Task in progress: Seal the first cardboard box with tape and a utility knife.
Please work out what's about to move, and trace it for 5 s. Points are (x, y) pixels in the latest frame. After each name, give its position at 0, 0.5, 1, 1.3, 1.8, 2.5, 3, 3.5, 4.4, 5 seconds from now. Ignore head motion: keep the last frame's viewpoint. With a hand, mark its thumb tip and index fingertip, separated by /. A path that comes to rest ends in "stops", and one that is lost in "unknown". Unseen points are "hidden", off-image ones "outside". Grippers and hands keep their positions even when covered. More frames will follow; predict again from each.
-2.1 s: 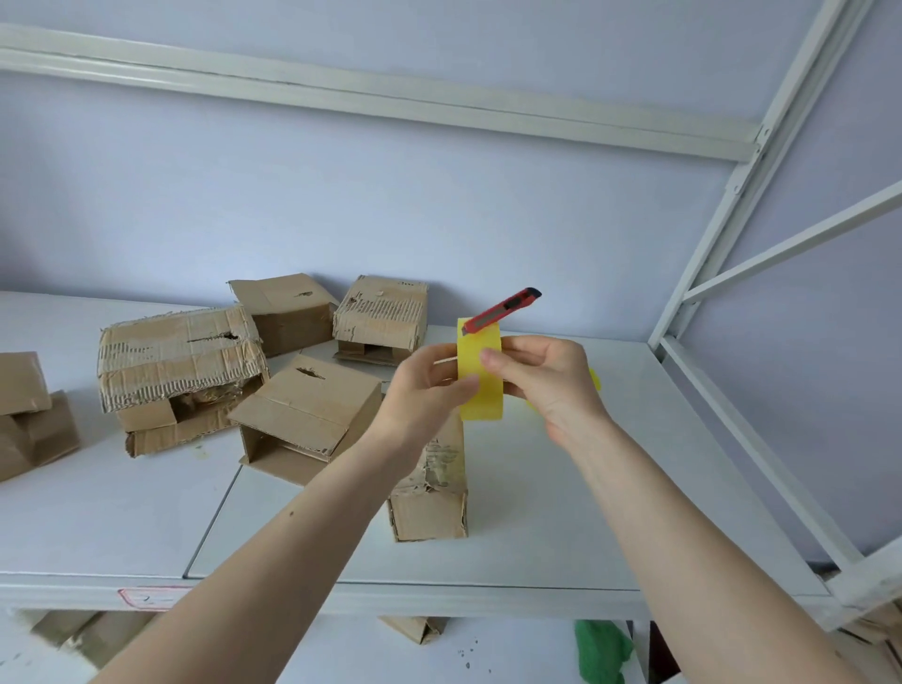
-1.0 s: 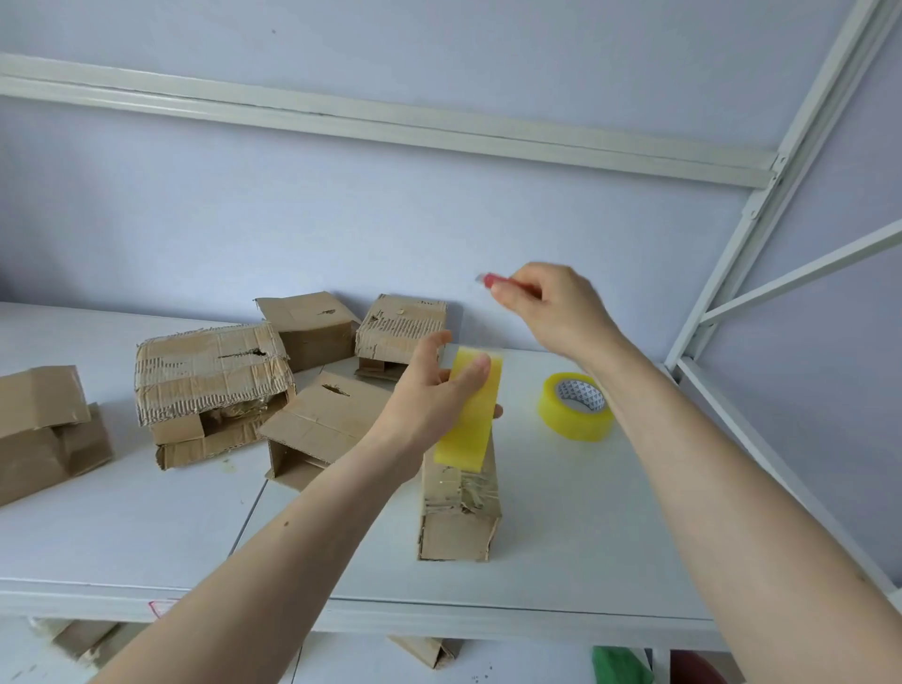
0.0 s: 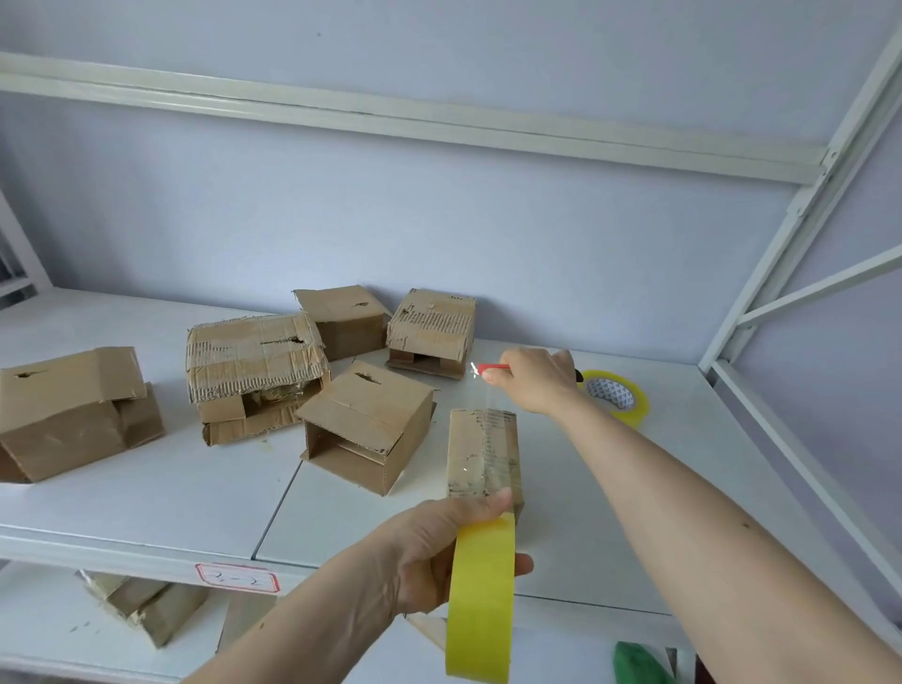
yellow tape roll: (481, 597) (487, 594) (483, 554) (480, 549) (481, 547) (490, 540) (494, 533) (494, 526) (499, 525) (498, 482)
red utility knife: (505, 369) (500, 391) (519, 386) (517, 392) (518, 389) (518, 374) (568, 386) (572, 443) stops
small closed cardboard box: (485, 458) (485, 458) (485, 458) (485, 458) (485, 458) (485, 458) (485, 458) (485, 458) (523, 401) (528, 365)
left hand: (524, 505)/(519, 524) (522, 517)/(514, 534) (515, 488)/(514, 499) (502, 460)/(516, 491) (501, 465)/(508, 496) (505, 449)/(516, 488) (509, 441)/(526, 478) (512, 430)/(540, 476) (522, 481)/(535, 486) (523, 438)/(517, 437)
right hand: (486, 361)/(513, 383) (484, 387)/(512, 400) (504, 386)/(535, 395) (497, 397)/(532, 405) (498, 394)/(537, 393) (497, 370)/(525, 399) (542, 379)/(562, 406) (527, 412)/(513, 390) (535, 391)/(507, 394) (546, 338)/(526, 365)

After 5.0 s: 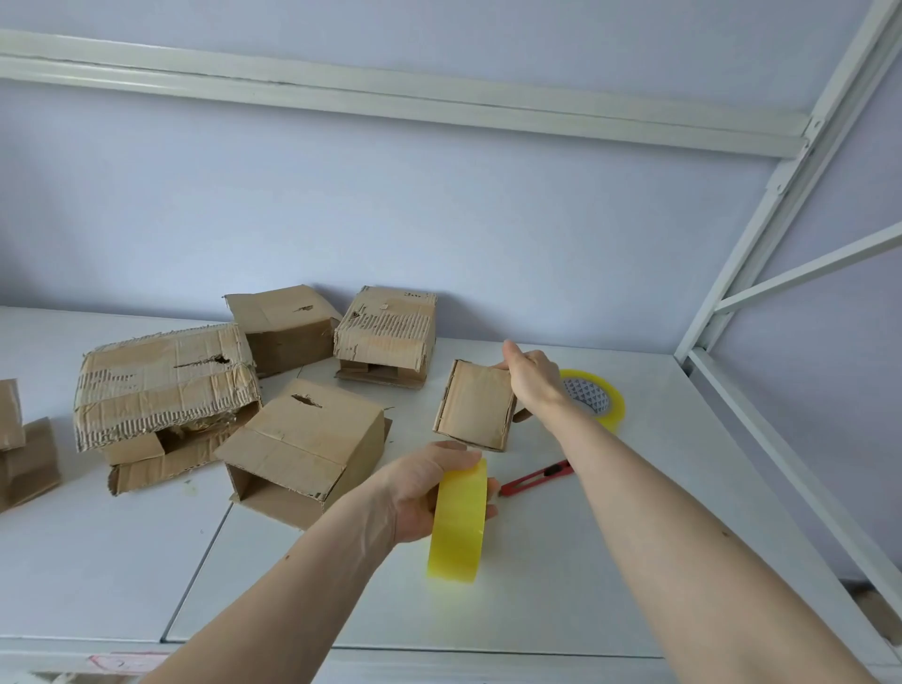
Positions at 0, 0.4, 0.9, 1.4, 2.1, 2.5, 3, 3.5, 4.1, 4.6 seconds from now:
yellow tape roll: (458, 519) (465, 488) (472, 464) (479, 452) (471, 447) (459, 481) (451, 538) (446, 548) (454, 548) (462, 549)
small closed cardboard box: (476, 405) (482, 387) (487, 374) (489, 369) (491, 367) (480, 373) (470, 377) (465, 393) (473, 426) (470, 429)
left hand: (485, 466)/(479, 463) (482, 418)/(483, 431) (486, 383)/(489, 413) (493, 396)/(499, 417) (486, 397)/(484, 402) (489, 420)/(475, 413) (481, 456)/(474, 468) (478, 466)/(471, 474) (488, 465)/(484, 472) (491, 469)/(487, 477)
right hand: (510, 342)/(490, 372) (511, 337)/(504, 365) (498, 313)/(505, 340) (496, 321)/(494, 340) (492, 372)/(506, 341) (506, 322)/(496, 329) (498, 304)/(480, 348) (490, 322)/(470, 374) (493, 358)/(499, 394) (472, 349)/(481, 378)

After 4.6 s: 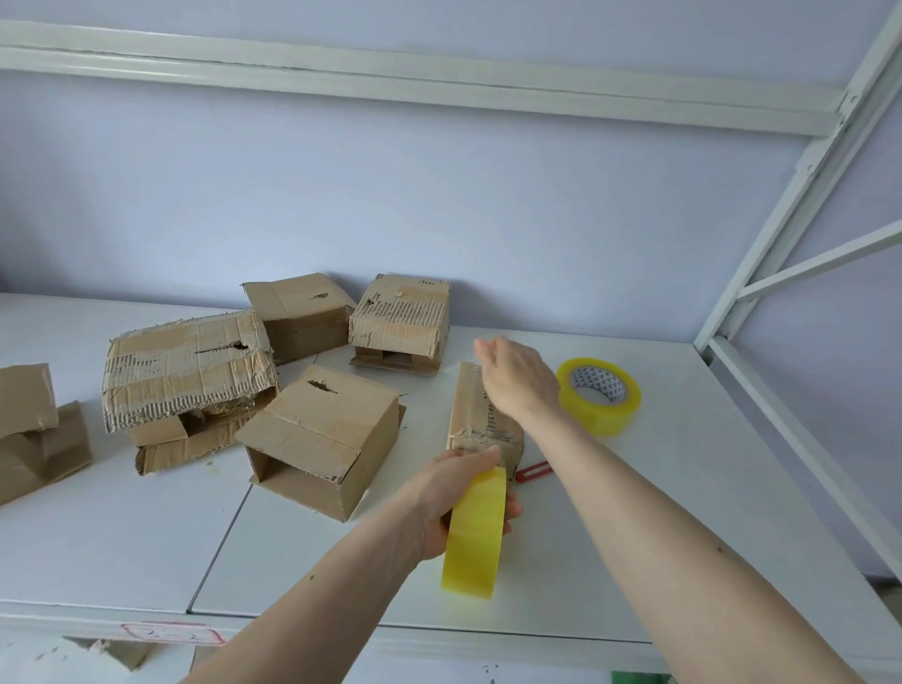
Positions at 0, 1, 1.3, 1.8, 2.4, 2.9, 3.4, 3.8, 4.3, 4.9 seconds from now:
yellow tape roll: (475, 533) (475, 510) (483, 483) (481, 483) (483, 460) (487, 427) (477, 413) (474, 413) (474, 421) (470, 422)
red utility knife: (534, 471) (534, 471) (534, 471) (534, 471) (534, 471) (534, 471) (534, 471) (543, 458) (521, 351) (554, 432)
small closed cardboard box: (483, 416) (479, 405) (486, 388) (490, 368) (492, 358) (488, 350) (491, 340) stops
left hand: (504, 455)/(499, 463) (498, 447)/(512, 466) (507, 433)/(517, 445) (500, 424)/(494, 414) (494, 365)/(501, 409) (503, 374)/(494, 378) (496, 360)/(488, 367) (494, 374)/(488, 366) (496, 377)/(488, 370) (495, 381)/(483, 379)
right hand: (486, 337)/(495, 365) (514, 358)/(484, 377) (521, 325)/(490, 353) (519, 317)/(512, 341) (482, 298)/(509, 330) (469, 301)/(487, 320) (533, 364)/(553, 377) (546, 462)/(550, 454) (540, 347)/(534, 346) (543, 378)/(552, 392)

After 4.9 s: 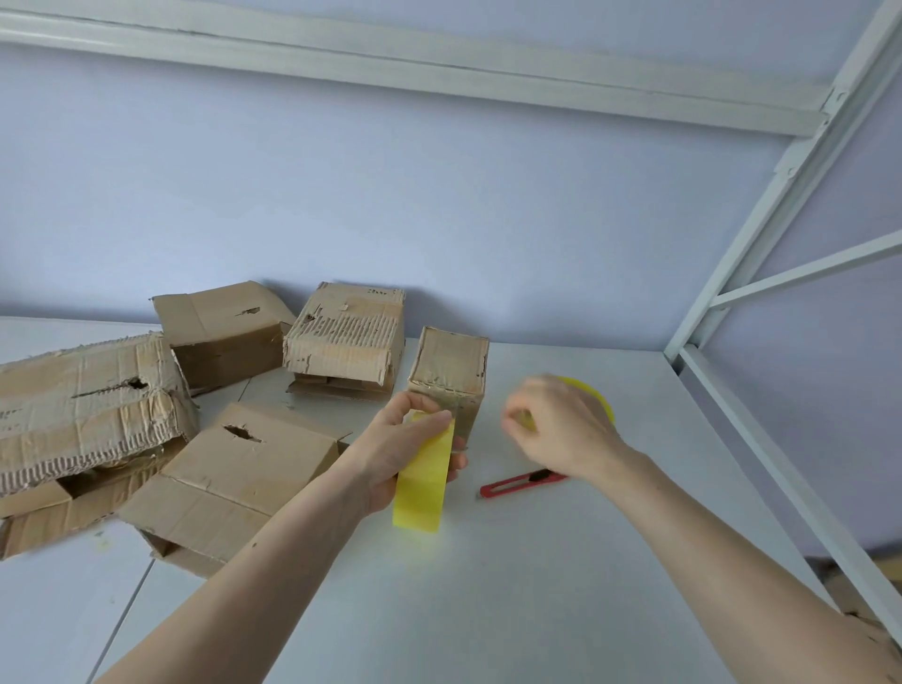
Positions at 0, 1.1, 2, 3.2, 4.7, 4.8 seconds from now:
yellow tape roll: (423, 471) (405, 473) (376, 487) (383, 524) (395, 530) (395, 530)
left hand: (453, 420)/(439, 418) (433, 418)/(419, 413) (448, 474)/(444, 455) (448, 526)/(482, 507) (457, 410)/(412, 345) (465, 411)/(402, 323)
right hand: (508, 411)/(518, 426) (437, 339)/(444, 326) (449, 399)/(445, 372) (448, 385)/(442, 371) (462, 320)/(459, 315) (463, 298)/(462, 317)

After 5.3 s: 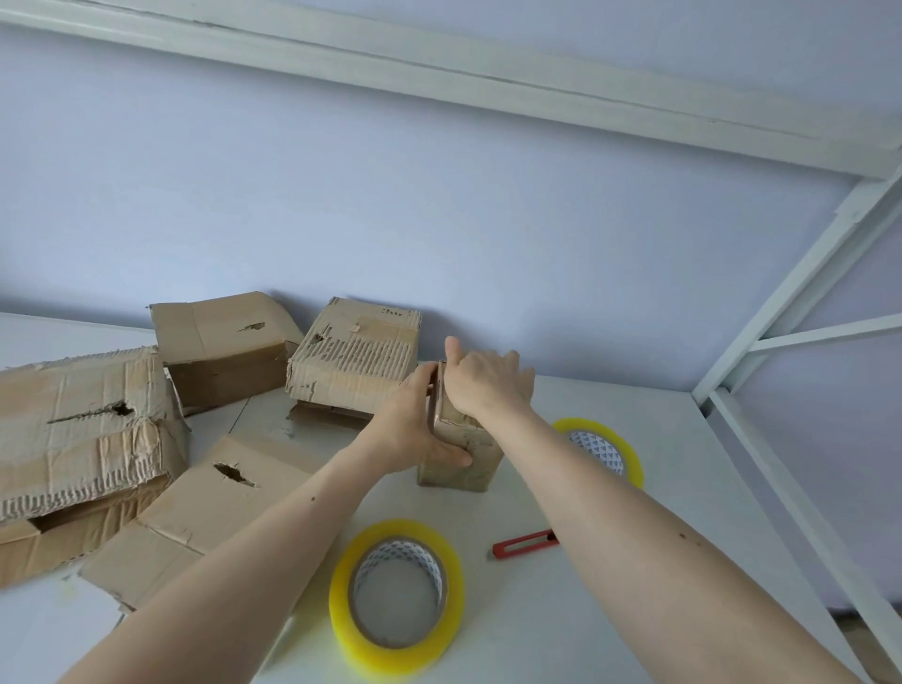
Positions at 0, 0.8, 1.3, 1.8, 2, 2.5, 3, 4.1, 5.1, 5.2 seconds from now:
small closed cardboard box: (461, 433) (488, 424) (473, 475) (472, 478) (470, 478) (476, 445) (473, 452) (476, 466) (473, 475) (471, 478)
left hand: (469, 459)/(453, 372) (476, 362)/(460, 363) (443, 381)/(459, 404) (442, 378)/(458, 392) (442, 377)/(458, 397) (425, 366)/(452, 401) (453, 370)/(470, 387) (439, 370)/(465, 395) (433, 386)/(449, 395) (434, 387)/(449, 395)
right hand: (463, 344)/(471, 373) (490, 314)/(494, 363) (466, 362)/(471, 395) (466, 382)/(474, 379) (468, 389)/(482, 367) (474, 405)/(491, 395) (463, 356)/(478, 391) (464, 392)/(469, 391) (457, 377)/(471, 388) (458, 382)/(472, 389)

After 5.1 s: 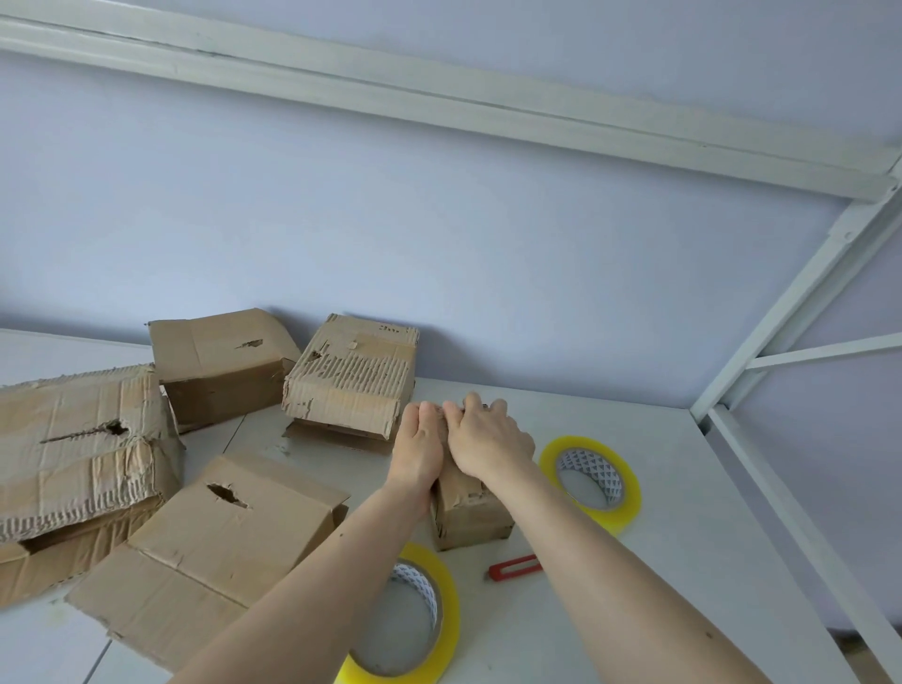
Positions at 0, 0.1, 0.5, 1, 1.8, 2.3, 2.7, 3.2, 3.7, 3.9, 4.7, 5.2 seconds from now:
small closed cardboard box: (469, 494) (467, 497) (461, 492) (476, 470) (480, 467) (479, 470) (479, 449) (469, 459) (452, 399) (368, 370) hidden hidden
left hand: (429, 403)/(445, 412) (430, 404)/(445, 412) (427, 406)/(443, 414) (425, 386)/(449, 409) (447, 386)/(468, 399) (443, 377)/(446, 383) (436, 362)/(453, 385) (447, 449)/(467, 453) (430, 403)/(443, 382) (342, 383)/(357, 351) unknown
right hand: (454, 394)/(468, 404) (455, 399)/(469, 406) (460, 420)/(479, 392) (476, 418)/(492, 430) (480, 370)/(497, 390) (493, 381)/(507, 396) (514, 374)/(517, 404) (493, 430)/(495, 446) (484, 384)/(475, 400) (399, 351)/(389, 364) unknown

